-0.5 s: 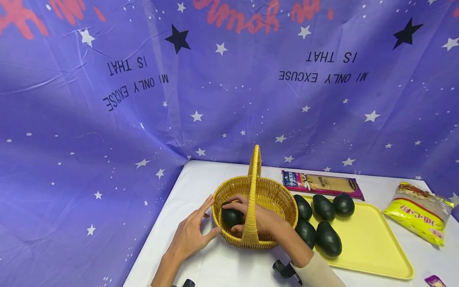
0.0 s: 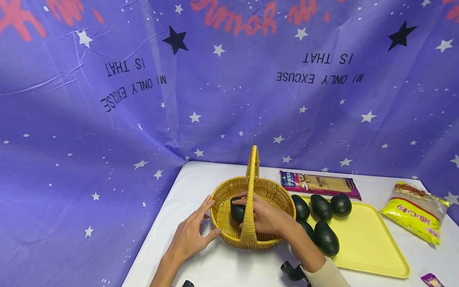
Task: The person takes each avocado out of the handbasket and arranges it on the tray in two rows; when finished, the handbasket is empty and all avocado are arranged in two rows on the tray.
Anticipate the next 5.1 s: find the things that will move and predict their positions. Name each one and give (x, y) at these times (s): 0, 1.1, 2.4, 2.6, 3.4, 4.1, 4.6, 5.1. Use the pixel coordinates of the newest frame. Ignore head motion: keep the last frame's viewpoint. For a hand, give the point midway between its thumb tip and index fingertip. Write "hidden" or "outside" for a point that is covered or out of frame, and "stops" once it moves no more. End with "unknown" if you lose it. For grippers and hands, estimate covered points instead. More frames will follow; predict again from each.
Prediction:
dark green avocado: (240, 210) (265, 208) (276, 209) (279, 209) (287, 209) (292, 210) (297, 209) (305, 210)
right hand: (236, 216) (260, 212) (271, 213) (274, 212) (282, 213) (287, 214) (292, 214) (301, 214)

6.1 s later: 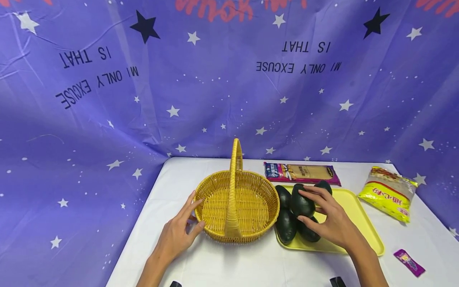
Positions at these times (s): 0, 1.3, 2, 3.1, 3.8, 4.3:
dark green avocado: (303, 201) (318, 207) (322, 210) (330, 217) stops
right hand: (299, 207) (314, 211) (319, 214) (326, 218) stops

